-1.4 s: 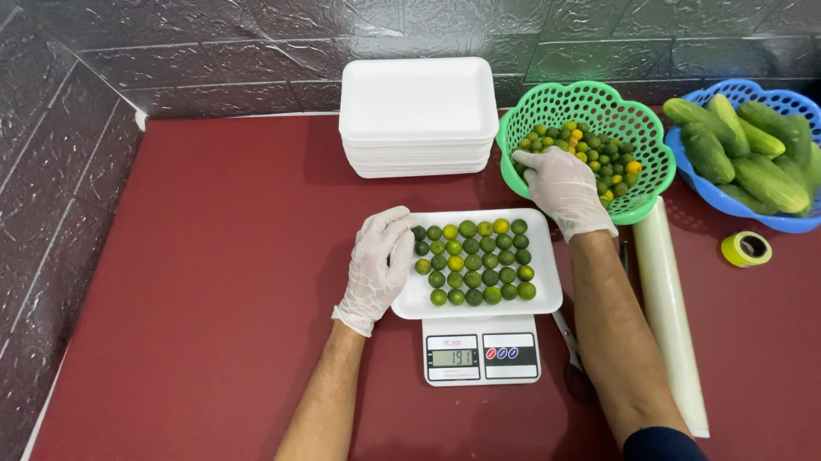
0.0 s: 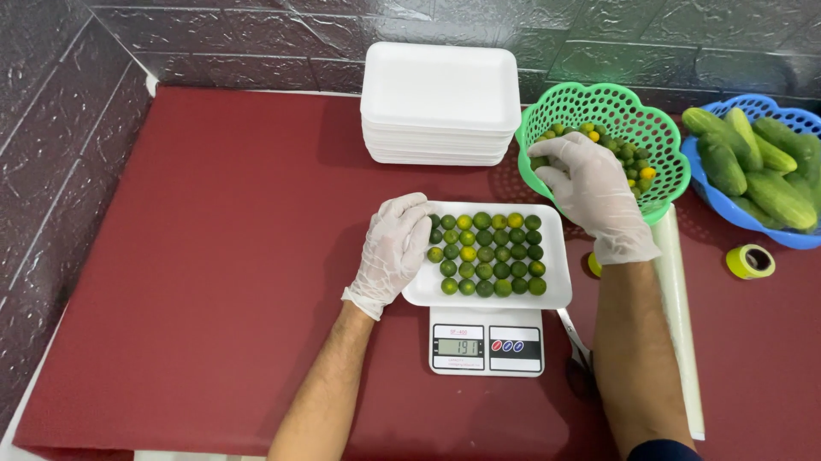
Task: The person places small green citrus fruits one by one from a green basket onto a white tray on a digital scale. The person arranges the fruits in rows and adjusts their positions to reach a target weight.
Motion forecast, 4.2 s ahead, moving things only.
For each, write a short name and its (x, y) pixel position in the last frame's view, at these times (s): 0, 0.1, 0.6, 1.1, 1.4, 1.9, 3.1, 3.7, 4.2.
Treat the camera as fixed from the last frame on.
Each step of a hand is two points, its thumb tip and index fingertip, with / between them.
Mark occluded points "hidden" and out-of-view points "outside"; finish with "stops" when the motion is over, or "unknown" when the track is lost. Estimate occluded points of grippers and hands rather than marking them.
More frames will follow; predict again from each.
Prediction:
small green citrus fruit: (539, 163) (531, 171) (463, 236) (436, 264) (434, 272) (432, 276) (429, 274) (420, 277) (420, 277)
right hand: (539, 174)/(531, 152) (532, 183)/(524, 161) (467, 251)/(452, 224) (443, 281)/(433, 260) (437, 290)/(432, 267) (432, 294)/(435, 272) (431, 289)/(434, 273) (472, 239)/(471, 227) (602, 177)/(599, 161)

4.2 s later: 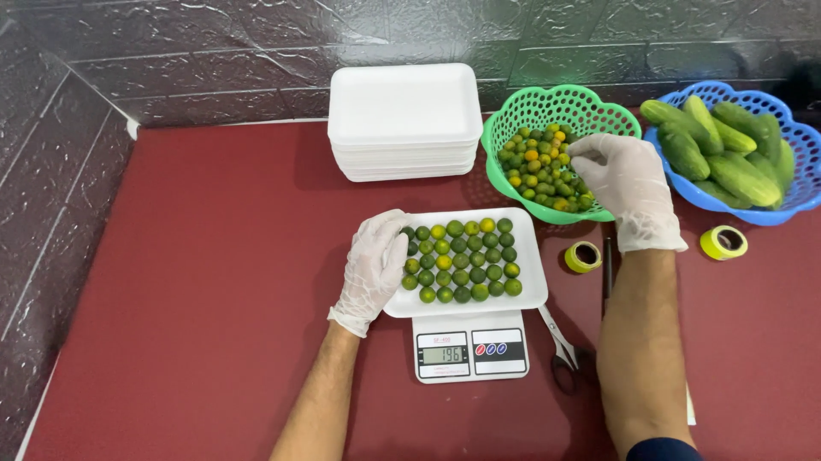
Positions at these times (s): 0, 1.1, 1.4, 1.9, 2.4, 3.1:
small green citrus fruit: hidden hidden (566, 184) (558, 173) (497, 200) (420, 269)
left hand: (405, 238)/(407, 228) (405, 235)/(407, 226) (404, 237)/(407, 226) (400, 238)/(405, 227) (395, 238)/(400, 227) (389, 242)/(398, 233)
right hand: (576, 170)/(572, 154) (567, 195)/(558, 183) (568, 191)/(561, 184) (564, 184)/(557, 168) (502, 206)/(486, 196) (432, 274)/(418, 261)

